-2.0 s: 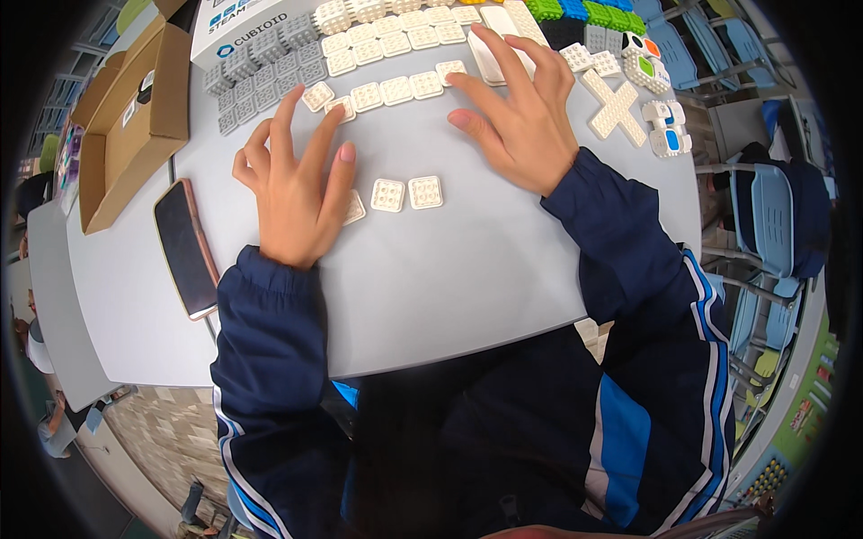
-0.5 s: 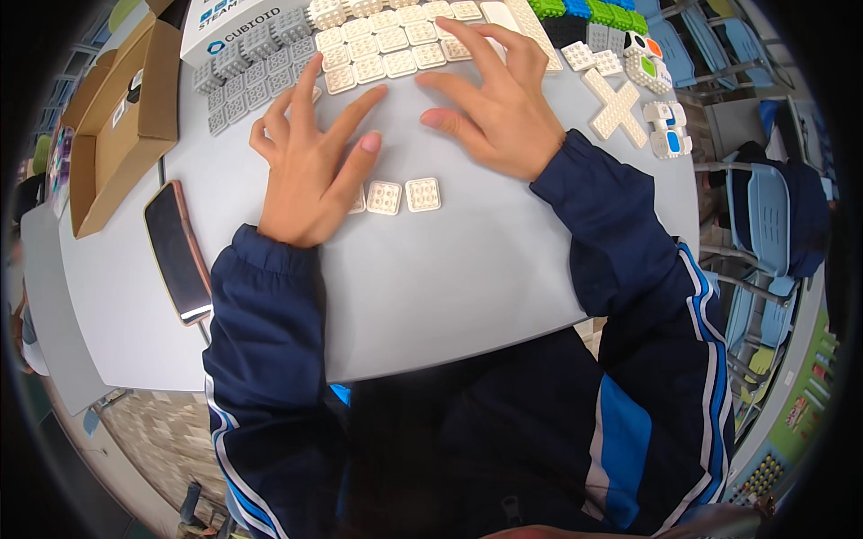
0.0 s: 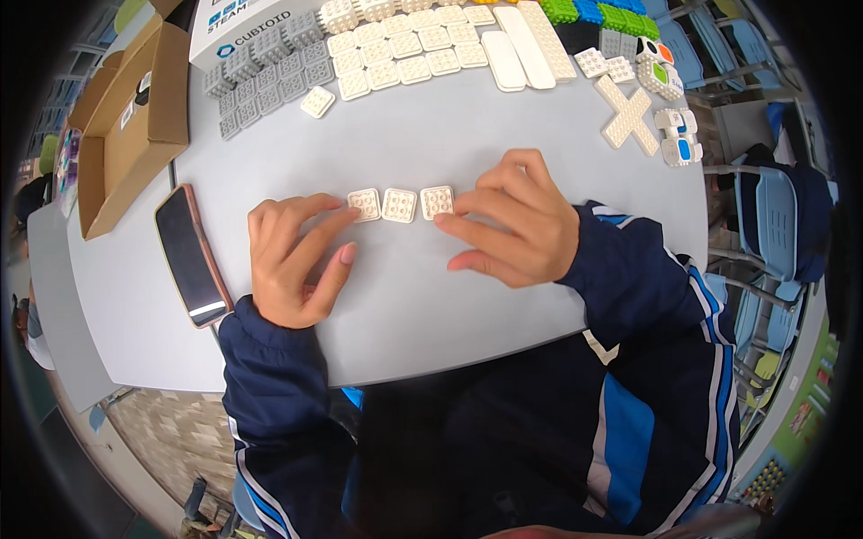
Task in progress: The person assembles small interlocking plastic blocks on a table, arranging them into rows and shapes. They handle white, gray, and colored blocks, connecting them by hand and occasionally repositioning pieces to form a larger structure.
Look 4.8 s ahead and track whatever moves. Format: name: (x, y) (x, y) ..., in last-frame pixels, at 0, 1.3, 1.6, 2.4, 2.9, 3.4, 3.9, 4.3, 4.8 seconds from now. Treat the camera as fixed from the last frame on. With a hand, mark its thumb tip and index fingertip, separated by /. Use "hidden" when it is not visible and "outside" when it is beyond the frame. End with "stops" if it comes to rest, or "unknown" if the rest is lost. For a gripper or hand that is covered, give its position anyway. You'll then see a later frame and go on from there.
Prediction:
white square tile: (317, 101) (317, 101) (317, 101) (317, 101) (321, 117) (467, 174) (457, 139) (467, 89) (450, 88)
white square tile: (364, 205) (369, 117) (366, 108) stops
white square tile: (399, 205) (399, 112) (394, 100) stops
white square tile: (437, 203) (427, 107) (422, 90) stops
left hand: (341, 249)/(344, 214) (365, 177)/(364, 126) (373, 164)/(362, 113) (357, 158)/(358, 113) (323, 151)/(320, 120) (442, 249)/(456, 204) (394, 227)/(413, 209) (380, 202)/(389, 172) (357, 139)/(359, 106)
right hand: (457, 257)/(448, 214) (436, 175)/(426, 121) (430, 147)/(422, 102) (422, 155)/(419, 107) (414, 163)/(406, 118) (475, 231)/(473, 194) (467, 203)/(463, 149) (453, 171)/(475, 99) (442, 161)/(461, 94)

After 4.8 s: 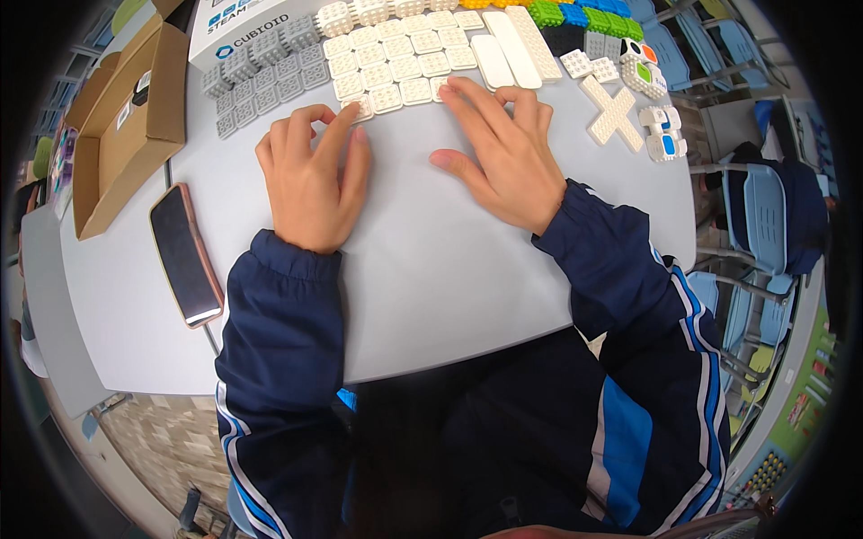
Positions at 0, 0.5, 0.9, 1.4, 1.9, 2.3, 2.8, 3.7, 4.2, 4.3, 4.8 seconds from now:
white square tile: (444, 89) (365, 128) (316, 109) (326, 95) stops
white square tile: (357, 109) (284, 157) (243, 146) (250, 132) stops
white square tile: (386, 98) (309, 146) (266, 133) (273, 120) stops
white square tile: (415, 92) (336, 134) (290, 120) (298, 107) stops
left hand: (354, 138)/(357, 106) (287, 172)/(287, 153) (259, 164)/(247, 144) (273, 156)/(256, 132) (338, 205)/(345, 181) (337, 208)/(345, 183) (340, 202)/(345, 182) (408, 212)/(413, 198) (431, 207)/(441, 195) stops
right hand: (435, 160)/(454, 95) (373, 206)/(377, 139) (310, 176)/(324, 117) (318, 157)/(326, 102) (360, 215)/(350, 187) (397, 161)/(402, 155) (481, 120)/(490, 98) (494, 108)/(500, 103) (503, 103)/(511, 89) (507, 101)/(514, 86) (513, 96)/(525, 81)

